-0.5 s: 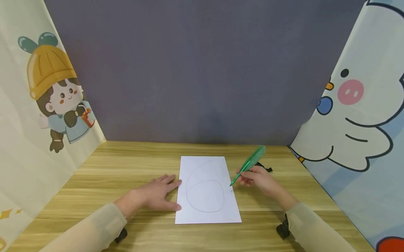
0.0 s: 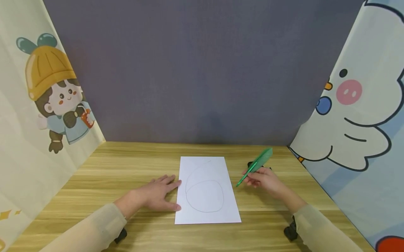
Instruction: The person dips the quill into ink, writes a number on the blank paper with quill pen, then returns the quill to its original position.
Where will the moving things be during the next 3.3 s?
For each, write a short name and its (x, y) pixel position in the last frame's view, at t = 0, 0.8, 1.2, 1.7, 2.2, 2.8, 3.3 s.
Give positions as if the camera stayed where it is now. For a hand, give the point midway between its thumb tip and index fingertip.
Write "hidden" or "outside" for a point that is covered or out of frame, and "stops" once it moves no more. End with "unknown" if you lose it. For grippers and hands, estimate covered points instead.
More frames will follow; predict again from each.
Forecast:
green feather quill pen: (257, 164) (267, 163) (270, 160) (266, 174) (272, 181) (277, 187) hidden
right hand: (248, 176) (257, 171) (260, 169) (261, 168) (268, 169) (275, 178) unknown

